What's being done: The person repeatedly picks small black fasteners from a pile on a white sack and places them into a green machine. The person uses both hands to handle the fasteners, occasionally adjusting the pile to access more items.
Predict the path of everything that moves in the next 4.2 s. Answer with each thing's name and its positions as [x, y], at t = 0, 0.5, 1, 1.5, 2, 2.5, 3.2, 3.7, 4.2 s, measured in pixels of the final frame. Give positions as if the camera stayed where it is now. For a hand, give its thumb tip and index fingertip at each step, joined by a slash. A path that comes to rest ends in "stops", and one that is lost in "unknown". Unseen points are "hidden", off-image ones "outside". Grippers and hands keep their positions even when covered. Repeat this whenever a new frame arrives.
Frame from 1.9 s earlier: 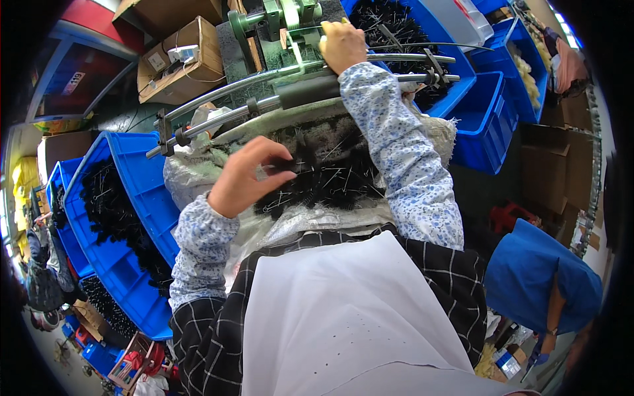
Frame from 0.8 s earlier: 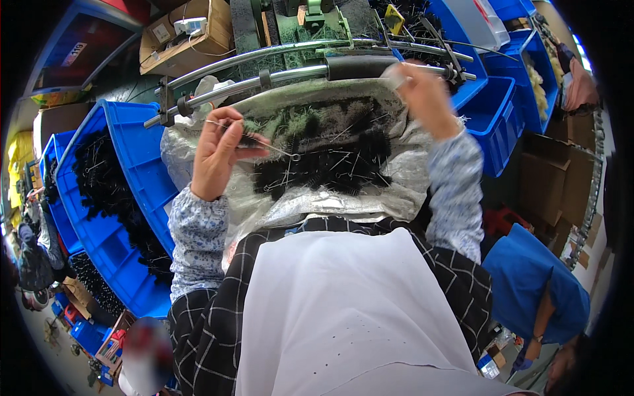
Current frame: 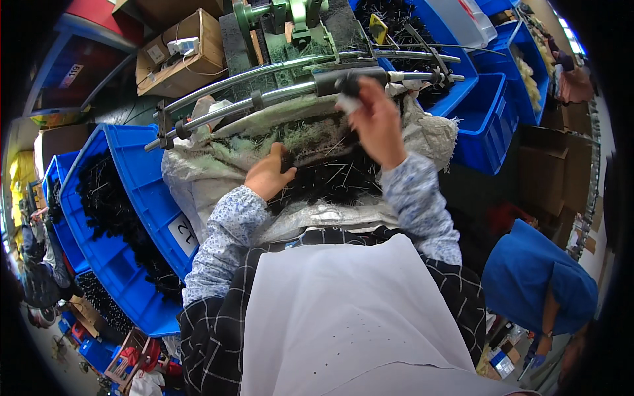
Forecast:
sliding carriage with dark sleeve: [345, 81] [345, 81] [345, 81] [345, 81] [291, 91] [350, 78] [340, 82] stops
black wire-stem brush: [349, 86] [334, 18] [332, 20] [337, 19] [297, 28] hidden hidden hidden hidden
black wire-stem brush: [286, 160] [267, 144] [269, 147] [274, 141] [287, 133] [294, 130] [328, 50] [329, 22] [335, 21]
left hand: [293, 170]/[281, 150] [275, 152]/[270, 133] [279, 154]/[274, 136] [279, 149]/[274, 131] [277, 142]/[274, 124] [282, 144]/[277, 124] [313, 155]/[312, 127] [322, 184]/[319, 174] [314, 183]/[315, 176]
right hand: [342, 102]/[342, 83] [350, 24]/[341, 20] [347, 25]/[340, 19] [352, 30]/[357, 15] [311, 35]/[314, 22] [363, 17]/[364, 17] [344, 59]/[338, 49] [343, 26]/[336, 19] [351, 31]/[352, 17]

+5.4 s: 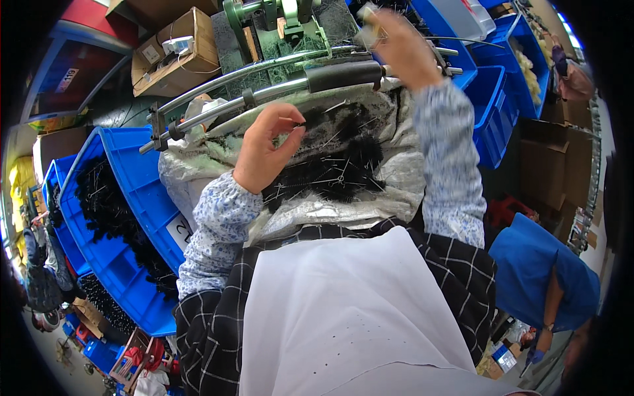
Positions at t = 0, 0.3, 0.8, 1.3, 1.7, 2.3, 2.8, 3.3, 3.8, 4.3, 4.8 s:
sliding carriage with dark sleeve: [343, 75] [343, 75] [343, 75] [338, 76] [305, 83] [344, 76] [344, 76] [344, 76] [344, 76] [344, 76] [339, 76]
black wire-stem brush: [315, 117] [321, 60] [328, 15] [328, 8] [303, 18] hidden hidden hidden hidden hidden hidden
black wire-stem brush: hidden hidden [301, 175] [308, 158] [303, 149] [306, 137] [322, 107] [328, 14] [325, 18] [323, 13] [317, 11]
black wire-stem brush: hidden hidden hidden hidden hidden hidden hidden [331, 170] [310, 150] [308, 145] [321, 126]
left hand: [300, 132]/[299, 117] [301, 148]/[294, 117] [301, 183]/[305, 165] [302, 168]/[305, 148] [296, 162]/[293, 138] [288, 147]/[290, 126] [306, 117]/[301, 101] [324, 185]/[329, 167] [310, 162]/[310, 139] [311, 156]/[308, 127] [324, 132]/[304, 79]
right hand: [368, 42]/[367, 30] [338, 66]/[327, 53] [339, 21]/[333, 13] [340, 23]/[341, 7] [319, 27]/[321, 18] [356, 12]/[361, 11] [327, 110]/[319, 92] [342, 19]/[334, 13] [339, 21]/[329, 16] [339, 16]/[330, 8] [333, 18]/[327, 5]

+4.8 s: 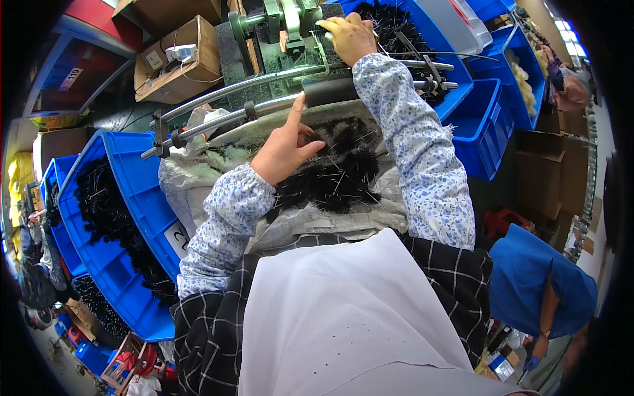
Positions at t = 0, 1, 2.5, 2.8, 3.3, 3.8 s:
sliding carriage with dark sleeve: [333, 91] [334, 89] [333, 92] [334, 91] [283, 101] [344, 89]
black wire-stem brush: [312, 27] [326, 32] hidden hidden hidden hidden
black wire-stem brush: [316, 140] [286, 140] [316, 30] [326, 24] [288, 36] [339, 29]
black wire-stem brush: hidden hidden [322, 163] [294, 151] [289, 144] [306, 136]
left hand: [319, 145]/[299, 94] [269, 152]/[270, 132] [320, 173]/[321, 160] [300, 159]/[298, 139] [290, 155]/[289, 134] [294, 147]/[296, 126]
right hand: [328, 33]/[322, 20] [344, 37]/[346, 27] [330, 32]/[318, 25] [338, 39]/[342, 23] [304, 44]/[307, 34] [354, 26]/[356, 27]

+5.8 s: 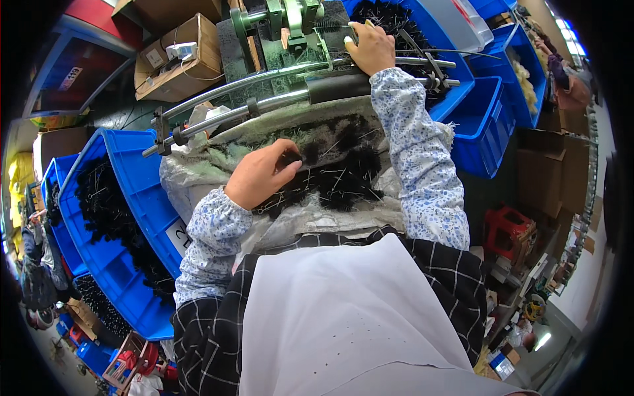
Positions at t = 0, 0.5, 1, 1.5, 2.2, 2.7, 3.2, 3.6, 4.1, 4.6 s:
sliding carriage with dark sleeve: [340, 87] [290, 98] [349, 87] [344, 88] [344, 88] [344, 88] [318, 92] [317, 91] [343, 87] [343, 87]
black wire-stem brush: [332, 26] [293, 33] [342, 26] hidden hidden hidden hidden hidden hidden hidden
black wire-stem brush: [300, 156] [296, 152] [308, 139] [316, 123] [328, 30] [325, 26] [313, 29] [312, 29] hidden hidden
black wire-stem brush: hidden hidden hidden hidden [306, 161] [301, 153] [290, 153] [286, 147] [309, 141] [317, 87]
left hand: [297, 167]/[292, 153] [291, 160]/[289, 147] [293, 151]/[297, 132] [316, 132]/[311, 113] [305, 170]/[308, 158] [300, 161]/[302, 149] [294, 162]/[295, 149] [288, 152]/[288, 138] [302, 146]/[304, 131] [296, 142]/[292, 129]
right hand: [345, 38]/[350, 23] [309, 41]/[311, 29] [362, 23]/[364, 24] [327, 129]/[322, 113] [341, 34]/[336, 26] [338, 31]/[332, 23] [330, 41]/[332, 28] [329, 39]/[332, 29] [387, 18]/[389, 11] [333, 86]/[326, 79]

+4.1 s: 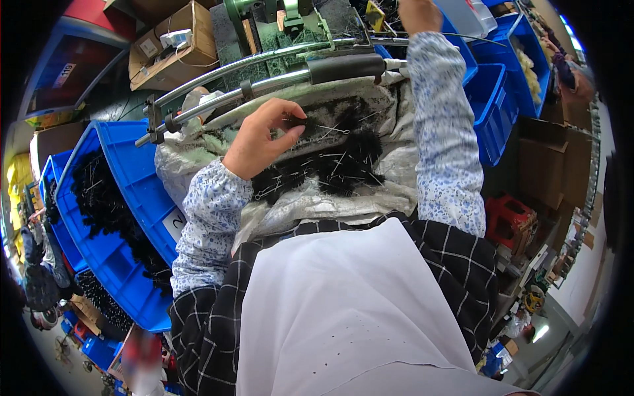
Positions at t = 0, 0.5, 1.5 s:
black wire-stem brush: [306, 124] [314, 68] [324, 12]
left hand: [299, 129]/[300, 113] [293, 125]/[288, 111] [300, 167]/[303, 152]
right hand: outside [331, 67]/[323, 59] [341, 16]/[335, 7]

